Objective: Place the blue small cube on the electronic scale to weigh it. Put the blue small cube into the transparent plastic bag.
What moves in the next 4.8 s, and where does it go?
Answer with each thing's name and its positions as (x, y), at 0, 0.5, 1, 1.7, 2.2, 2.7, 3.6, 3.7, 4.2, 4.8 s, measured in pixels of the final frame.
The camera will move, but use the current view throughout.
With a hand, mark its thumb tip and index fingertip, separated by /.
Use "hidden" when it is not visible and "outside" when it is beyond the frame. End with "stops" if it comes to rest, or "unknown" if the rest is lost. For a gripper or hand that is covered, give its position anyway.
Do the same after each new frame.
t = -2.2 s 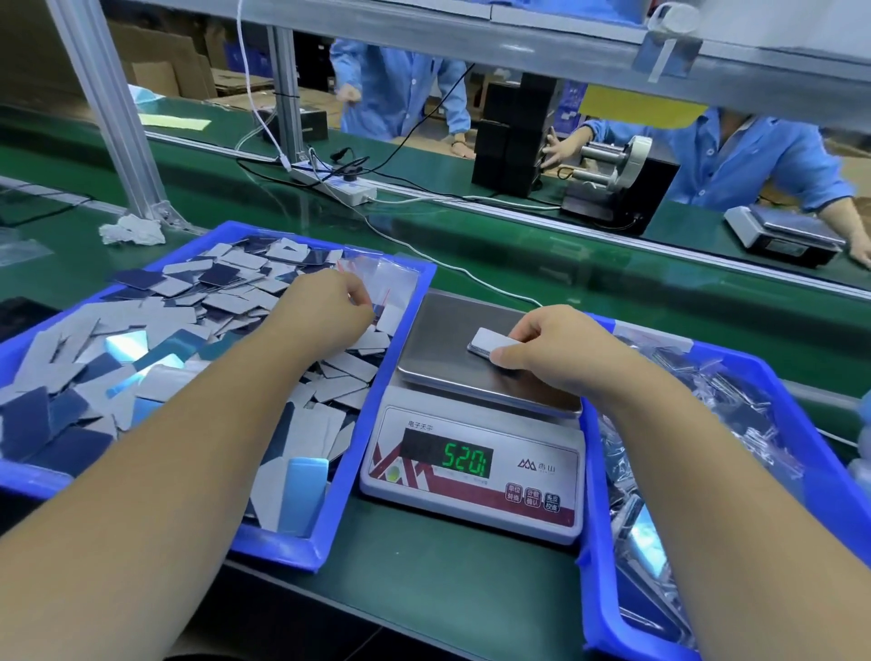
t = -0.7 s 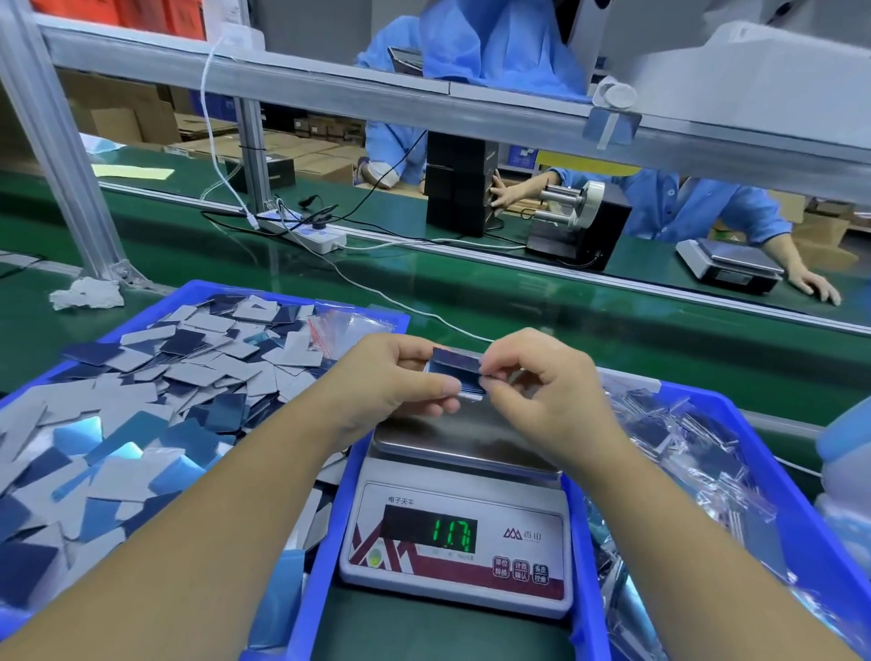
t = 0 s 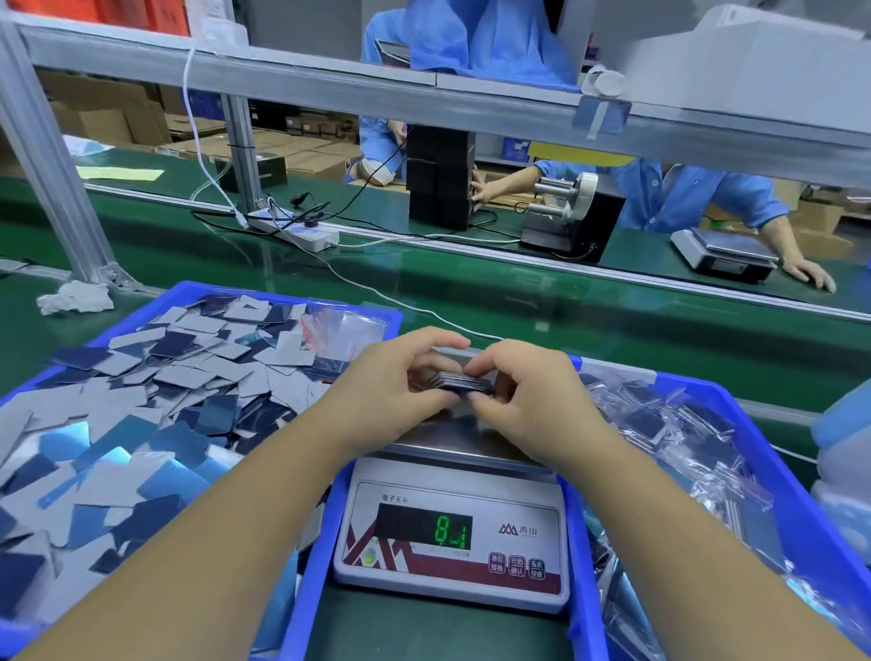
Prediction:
stack of small blue and white plates: (463, 382) (466, 374) (467, 384) (465, 393) (457, 358) (480, 336) (467, 334) (462, 338) (478, 327) (473, 341)
small clear zip bag: hidden hidden hidden (345, 339) (404, 346) (442, 362) (438, 359) (429, 355) (386, 327) (380, 320)
left hand: (448, 395)/(469, 344) (442, 380)/(456, 364) (398, 341)/(423, 315) (325, 337)/(332, 321) (388, 302)/(399, 309) (434, 329)/(433, 339) (460, 385)/(448, 380) (468, 375)/(456, 378) (444, 349)/(434, 367) (426, 338)/(416, 348)
right hand: (471, 393)/(465, 375) (481, 387)/(476, 372) (469, 392)/(458, 377) (469, 405)/(454, 396) (447, 377)/(444, 358) (470, 351)/(472, 330) (459, 354)/(457, 329) (457, 358)/(452, 333) (470, 346)/(471, 315) (466, 357)/(466, 338)

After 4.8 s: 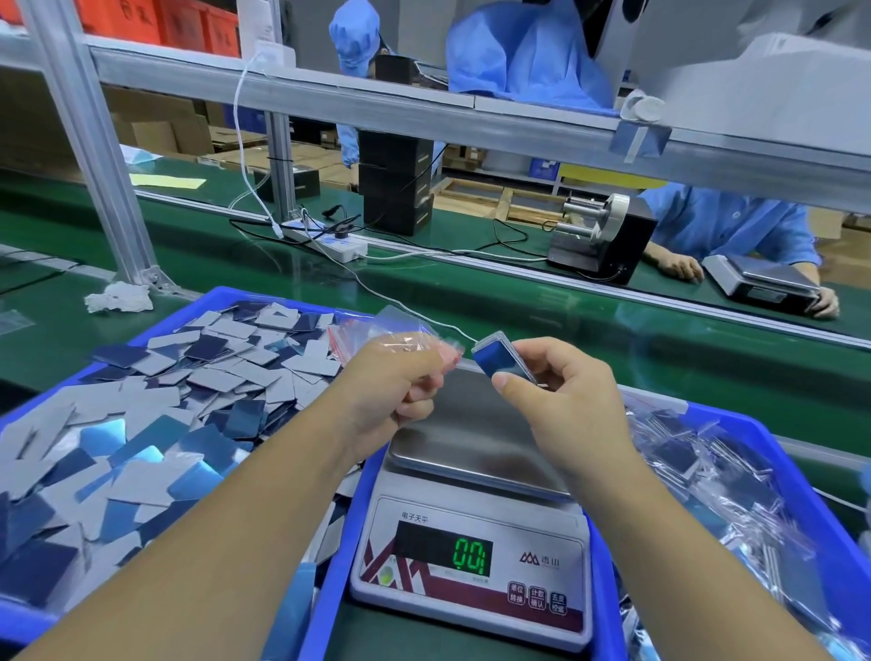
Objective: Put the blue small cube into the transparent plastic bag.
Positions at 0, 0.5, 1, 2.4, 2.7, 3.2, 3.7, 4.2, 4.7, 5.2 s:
stack of small blue and white plates: (501, 361) (494, 365) (494, 365) (445, 349) (437, 357) (466, 378) (485, 408) (485, 412) stops
small clear zip bag: (408, 335) (416, 337) (423, 347) (444, 337) (444, 342) (468, 366) (485, 399) (485, 403) stops
left hand: (453, 355)/(443, 366) (455, 363)/(448, 373) (449, 318)/(435, 367) (496, 388)/(495, 378) (498, 395)/(499, 362) (470, 379)/(476, 348) (470, 368)/(477, 366) (474, 374)/(466, 378) (481, 380)/(482, 383) (480, 375)/(482, 379)
right hand: (494, 377)/(495, 359) (488, 382)/(486, 358) (482, 380)/(487, 360) (474, 385)/(474, 381) (478, 365)/(471, 373) (497, 367)/(496, 371) (510, 370)/(516, 348) (501, 375)/(511, 356) (492, 380)/(502, 355) (495, 379)/(515, 363)

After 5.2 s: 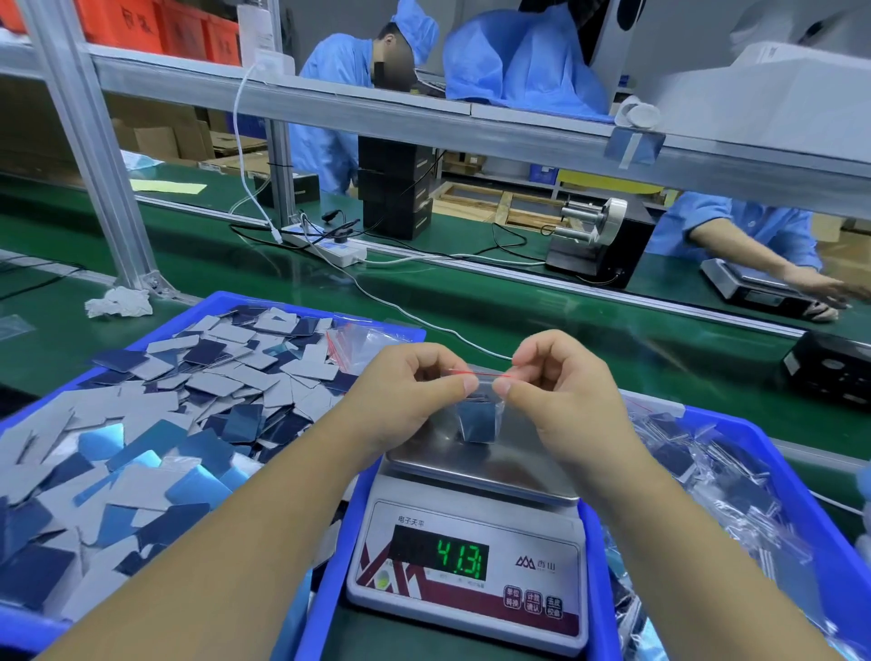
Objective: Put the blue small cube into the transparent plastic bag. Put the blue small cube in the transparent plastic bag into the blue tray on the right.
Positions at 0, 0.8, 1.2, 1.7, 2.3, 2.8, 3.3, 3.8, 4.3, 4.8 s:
stack of small blue and white plates: (478, 418) (487, 425) (487, 425) (487, 425) (485, 417) (506, 404) (595, 404) hidden hidden hidden
small clear zip bag: (478, 410) (482, 422) (482, 422) (482, 422) (479, 412) (499, 400) (598, 400) hidden hidden hidden
left hand: (475, 380)/(478, 383) (435, 363)/(447, 359) (383, 337)/(392, 317) (375, 337)/(389, 319) (367, 332)/(386, 322) (368, 339)/(388, 333) (365, 314)/(378, 301) (268, 310)/(280, 303) (283, 313)/(297, 304) (285, 314)/(297, 305)
right hand: (491, 383)/(510, 367) (513, 392)/(514, 384) (510, 393)/(502, 388) (512, 398)/(505, 393) (445, 419)/(497, 400) (499, 417)/(499, 378) (580, 417)/(588, 406) (336, 414)/(327, 399) (347, 439)/(321, 402) (332, 439)/(296, 396)

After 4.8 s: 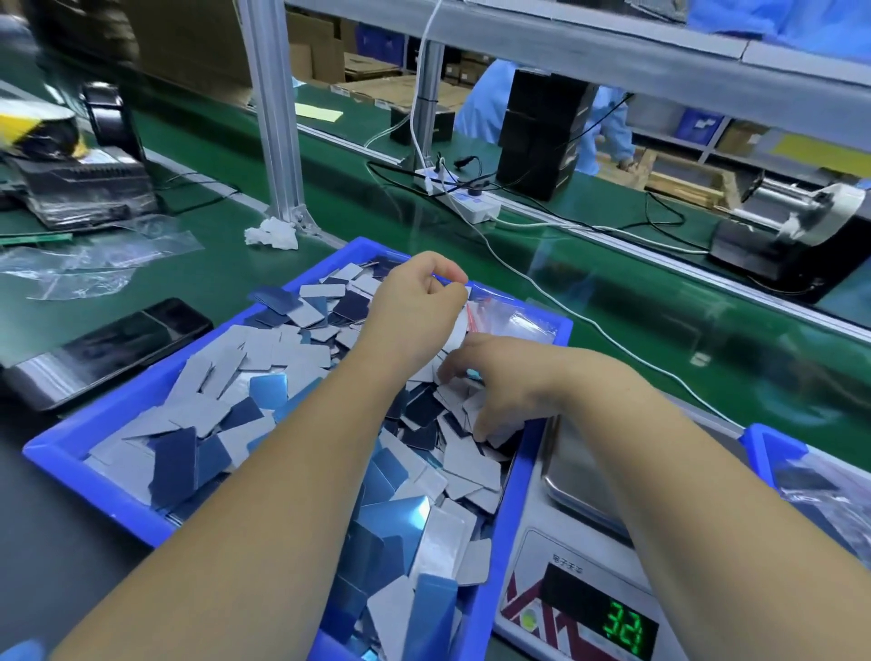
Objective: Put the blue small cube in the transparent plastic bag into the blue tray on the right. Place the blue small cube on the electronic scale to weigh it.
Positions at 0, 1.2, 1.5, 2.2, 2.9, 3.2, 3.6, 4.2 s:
stack of small blue and white plates: (476, 402) (586, 356) (670, 412) (656, 459) (656, 459) (656, 459) (663, 460) (673, 472)
single blue plate: hidden (565, 408) (631, 445) (532, 379) stops
left hand: (450, 290)/(464, 282) (560, 392)/(575, 359) (638, 421)/(644, 369) (519, 359)/(544, 339) (495, 360)/(500, 372) (614, 387)/(612, 395) (653, 443)/(638, 403) (617, 396)/(650, 376)
right hand: (474, 433)/(438, 374) (576, 338)/(592, 352) (665, 387)/(673, 378) (692, 425)/(686, 440) (709, 430)/(694, 437) (714, 429)/(698, 434) (696, 438)/(693, 420) (666, 469)/(680, 458)

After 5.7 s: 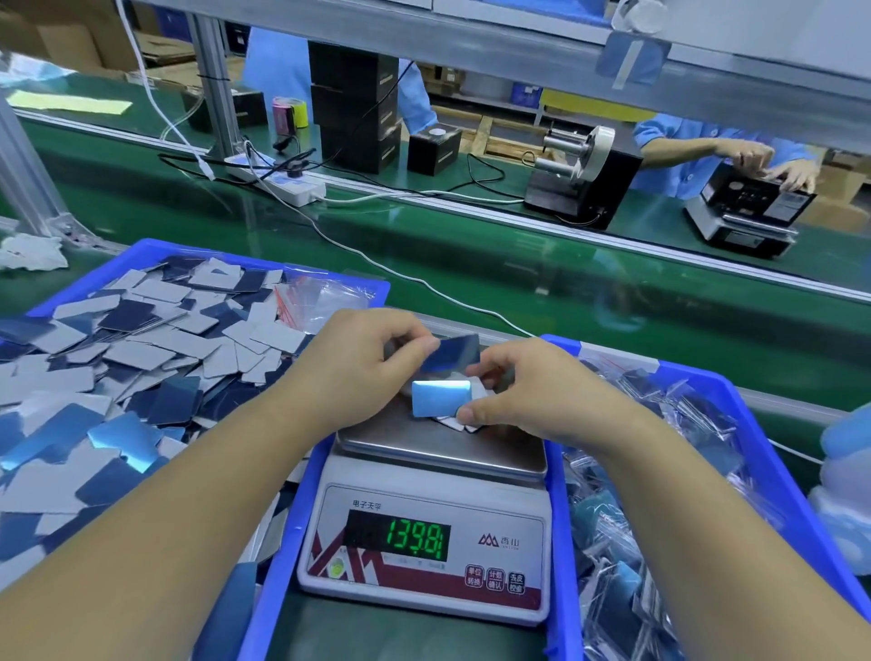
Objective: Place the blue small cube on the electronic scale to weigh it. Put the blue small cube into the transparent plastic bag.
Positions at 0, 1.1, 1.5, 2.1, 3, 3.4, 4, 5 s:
stack of small blue and white plates: (449, 398) (461, 397) (444, 373) (451, 365) (440, 362) (439, 371) (439, 372) (461, 362)
small clear zip bag: hidden hidden hidden hidden hidden hidden (320, 304) (432, 341)
left hand: (428, 340)/(430, 360) (463, 417)/(454, 382) (434, 385)/(433, 353) (432, 379)/(471, 329) (400, 374)/(431, 361) (302, 316)/(313, 299) (278, 300)/(300, 302) (421, 323)/(426, 302)
right hand: (454, 416)/(472, 390) (466, 429)/(494, 414) (439, 402)/(459, 370) (444, 384)/(438, 354) (455, 374)/(432, 362) (460, 376)/(433, 347) (459, 374)/(434, 352) (465, 371)/(443, 349)

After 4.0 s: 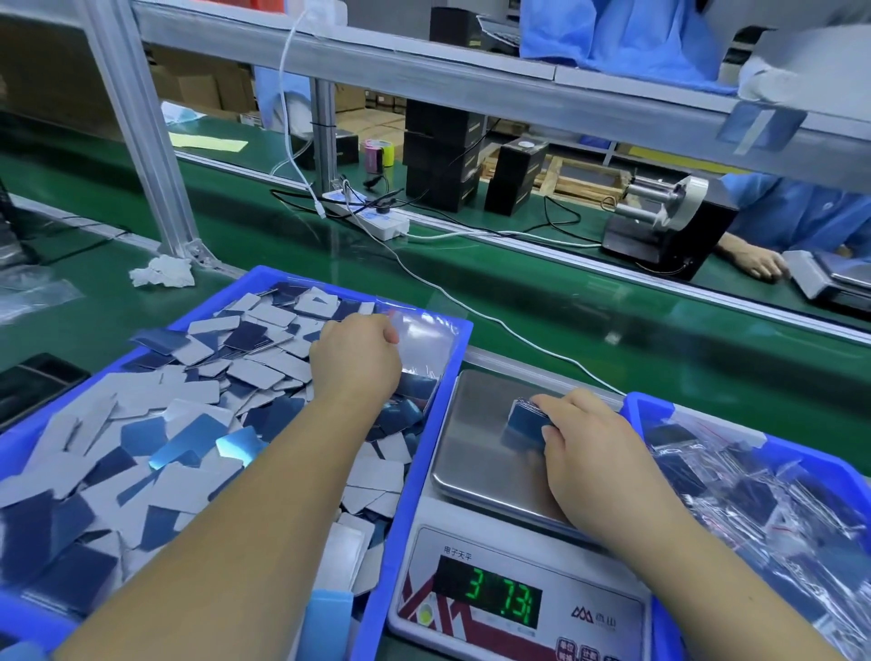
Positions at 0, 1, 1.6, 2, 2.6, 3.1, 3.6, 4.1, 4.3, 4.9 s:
stack of small blue and white plates: (529, 423) (561, 418) (593, 402) (591, 405) (583, 450) (575, 419) (569, 421) (561, 427) (560, 418) (526, 389)
small clear zip bag: (412, 341) (533, 394) (550, 360) (529, 388) (509, 370) (506, 366) (510, 362) (528, 360) (534, 378) (534, 376)
left hand: (376, 334)/(394, 336) (524, 375)/(529, 355) (557, 430)/(547, 420) (566, 448)/(558, 450) (539, 401)/(534, 412) (543, 361)/(516, 386) (553, 366)/(539, 400) (553, 412)/(561, 389) (564, 428)/(566, 405) (580, 435)/(580, 411)
right hand: (553, 428)/(525, 402) (565, 429)/(545, 404) (597, 418)/(587, 378) (597, 420)/(584, 380) (591, 452)/(573, 439) (587, 431)/(564, 400) (573, 429)/(560, 400) (570, 443)/(586, 404) (565, 442)/(585, 406) (570, 421)/(593, 410)

